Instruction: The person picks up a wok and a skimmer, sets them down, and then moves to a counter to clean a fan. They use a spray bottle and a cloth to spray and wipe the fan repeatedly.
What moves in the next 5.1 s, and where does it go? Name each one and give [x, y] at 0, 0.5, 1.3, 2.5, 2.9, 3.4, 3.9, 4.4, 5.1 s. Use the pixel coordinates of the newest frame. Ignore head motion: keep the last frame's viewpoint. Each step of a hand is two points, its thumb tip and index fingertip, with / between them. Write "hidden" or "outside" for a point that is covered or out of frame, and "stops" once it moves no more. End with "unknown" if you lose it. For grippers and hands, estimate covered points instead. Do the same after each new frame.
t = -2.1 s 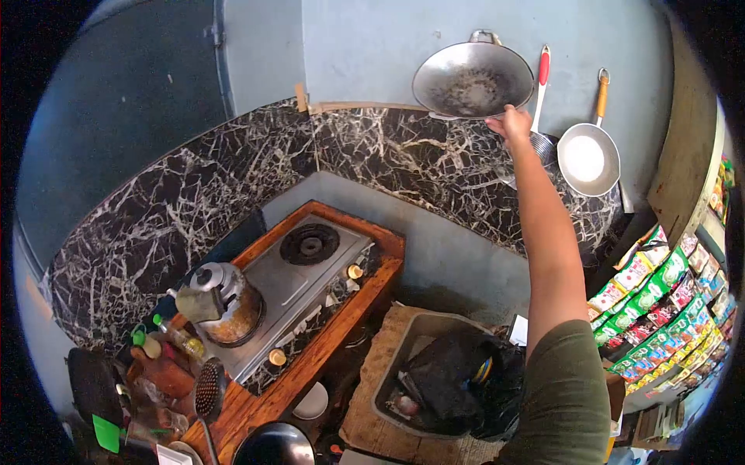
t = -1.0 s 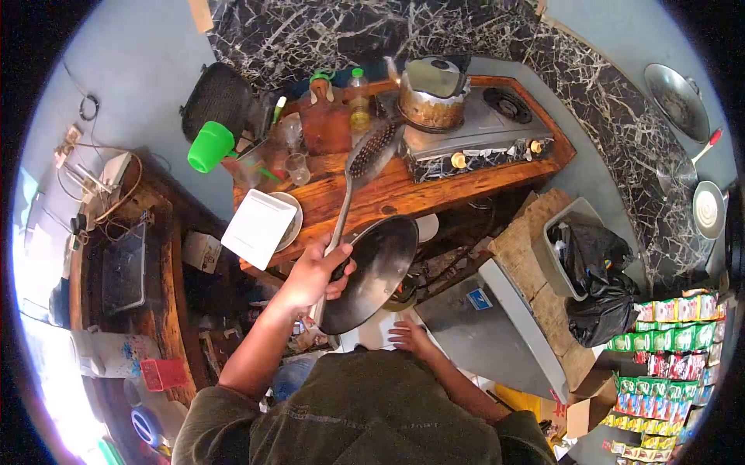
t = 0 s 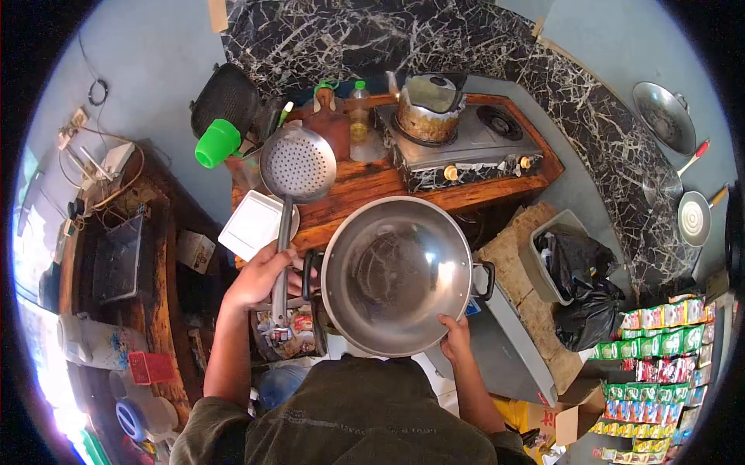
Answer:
steel wok with black handles: [397, 276] [413, 270] [416, 271] [375, 231] [376, 213] [398, 194] [408, 187] [402, 191] [393, 200]
perforated metal skimmer: [296, 171] [262, 175] [266, 208] [228, 82] [228, 58] [234, 57] [253, 97] [259, 112] [266, 125]
left hand: [291, 250]/[298, 253] [278, 282]/[283, 271] [295, 306]/[279, 287] [215, 126]/[227, 127] [222, 65]/[230, 68] [224, 59]/[224, 60] [232, 99]/[230, 84] [248, 122]/[242, 100] [270, 179]/[272, 199]
right hand: [440, 316]/[443, 304] [464, 310]/[463, 295] [474, 302]/[472, 280] [426, 280]/[434, 262] [429, 257]/[435, 241] [447, 240]/[451, 226] [455, 235]/[458, 222] [449, 238]/[454, 226] [440, 251]/[444, 236]

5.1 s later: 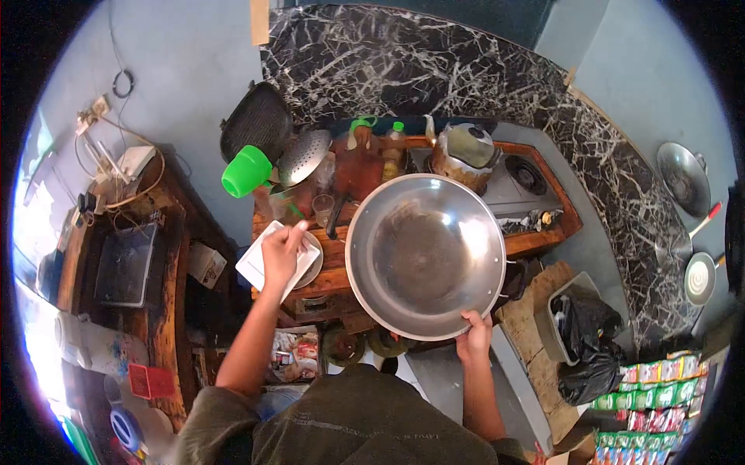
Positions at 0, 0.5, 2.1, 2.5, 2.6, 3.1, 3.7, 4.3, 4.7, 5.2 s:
steel wok with black handles: [425, 257] [409, 267] [542, 167] [531, 164] [538, 164] hidden hidden hidden hidden hidden
left hand: [305, 225]/[304, 244] [347, 296]/[347, 274] [398, 280]/[403, 295] [377, 314]/[380, 327] [377, 326]/[376, 338] [313, 425]/[326, 426] outside outside outside unknown
right hand: [465, 313]/[470, 297] [444, 321]/[450, 309] [549, 183]/[543, 183] [535, 176]/[530, 175] [520, 173]/[521, 174] [543, 146]/[526, 140] [278, 386]/[284, 395] outside outside unknown

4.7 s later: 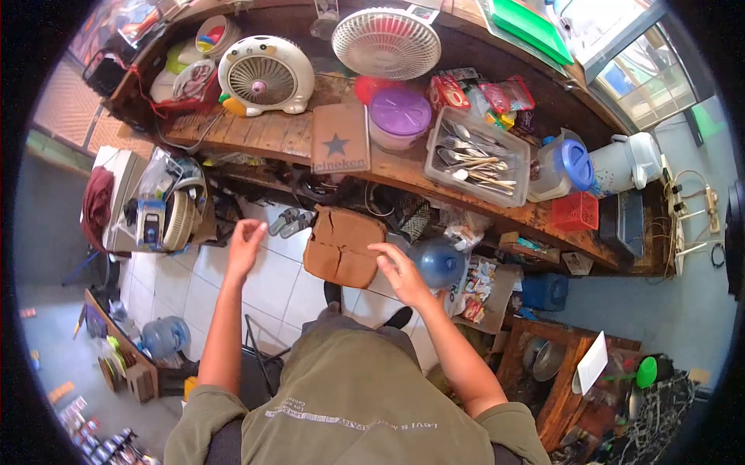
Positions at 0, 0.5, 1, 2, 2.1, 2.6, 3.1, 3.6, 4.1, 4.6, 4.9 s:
clear pitcher with blue lid: [562, 169] [562, 169] [562, 169] [562, 169] [562, 169] [563, 168] [558, 151] [550, 125] stops
left hand: [265, 224]/[259, 223] [234, 106]/[209, 104] [242, 113]/[227, 106] [405, 184]/[398, 183] [429, 181]/[411, 176] [451, 173]/[439, 182] [439, 176]/[431, 181] [441, 175]/[431, 182] [431, 203]/[424, 208] [424, 225]/[417, 228] [448, 224]/[440, 227]
right hand: [378, 260]/[373, 248] [256, 234]/[259, 206] [324, 224]/[331, 208] [534, 224]/[546, 225] [545, 209]/[566, 215] [552, 179]/[584, 184] [549, 158]/[577, 168] [543, 135]/[571, 142] [524, 260]/[517, 256] [545, 246]/[561, 254] [567, 220]/[593, 237]

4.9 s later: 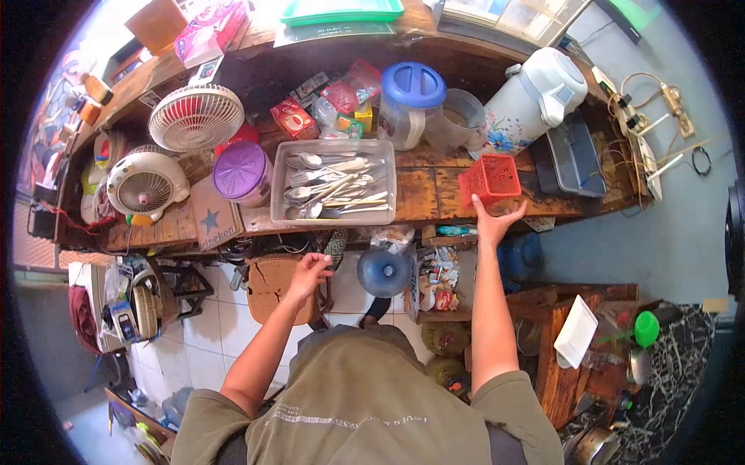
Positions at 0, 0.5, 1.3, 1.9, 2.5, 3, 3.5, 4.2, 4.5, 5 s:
small red plastic basket: [491, 179] [450, 181] [434, 183] [434, 183] [434, 183] [434, 183] [434, 183] [434, 183] [434, 183] hidden
left hand: [327, 257]/[326, 260] [322, 266]/[321, 267] [136, 215]/[126, 221] [141, 221]/[138, 219] [145, 247]/[146, 245] [213, 242]/[211, 244] [241, 240]/[236, 229] [312, 305]/[315, 300] [394, 395]/[388, 390] outside
right hand: [477, 196]/[522, 202] [433, 197]/[477, 191] [242, 260]/[244, 235] [214, 248]/[205, 226] [212, 255]/[213, 248] [259, 260]/[269, 259] [284, 256]/[292, 248] [333, 325]/[345, 315] [410, 446]/[424, 444] outside

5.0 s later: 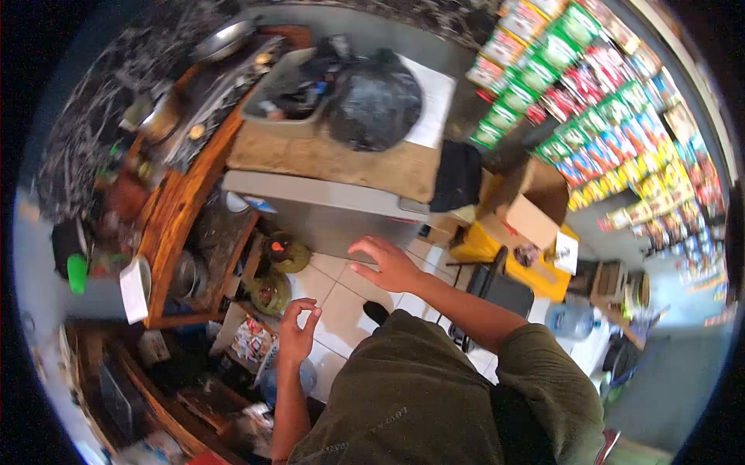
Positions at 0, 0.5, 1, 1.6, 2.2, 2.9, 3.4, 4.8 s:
spray bottle with yellow label: hidden [557, 255] [557, 255] [557, 255] [555, 272] [561, 288] [564, 288] outside
dark plaid cloth: hidden [533, 243] [533, 243] [533, 243] [533, 243] [536, 242] [552, 271] outside
pink and white rag: hidden [522, 250] [522, 250] [522, 250] [534, 238] [558, 258] [558, 258] hidden
left hand: [317, 311]/[313, 311] [380, 342]/[374, 334] [484, 335]/[480, 325] [537, 282]/[534, 273] [543, 254]/[543, 245] [549, 256]/[549, 244] [556, 277]/[551, 278] outside
right hand: [354, 268]/[355, 253] [436, 344]/[441, 331] [521, 348]/[525, 341] [551, 267]/[562, 264] [552, 268]/[556, 267] [562, 283]/[564, 282] [559, 294]/[564, 283] outside

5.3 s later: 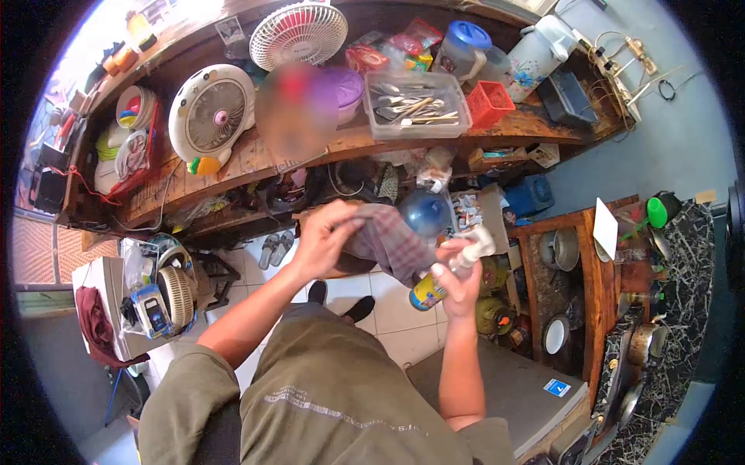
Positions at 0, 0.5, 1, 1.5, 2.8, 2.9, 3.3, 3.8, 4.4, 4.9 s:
spray bottle with yellow label: [448, 273] [313, 201] [219, 132] [176, 138] [173, 139] [178, 125] [195, 80] stops
dark plaid cloth: [387, 241] [300, 220] [170, 186] [142, 158] [139, 142] [139, 138] [169, 133] [172, 148] [172, 146] [165, 135]
left hand: [360, 228]/[371, 216] [307, 244]/[304, 228] [154, 192]/[175, 171] [131, 180]/[133, 165] [147, 151]/[144, 140] [149, 147]/[146, 137] [185, 156]/[185, 146] [191, 161]/[191, 148] [186, 156]/[186, 149] [181, 138]/[171, 128]
right hand: [432, 268]/[447, 246] [294, 203]/[303, 162] [212, 114]/[224, 91] [169, 121]/[174, 122] [168, 118]/[171, 129] [170, 108]/[179, 107] [185, 90]/[197, 72] stops

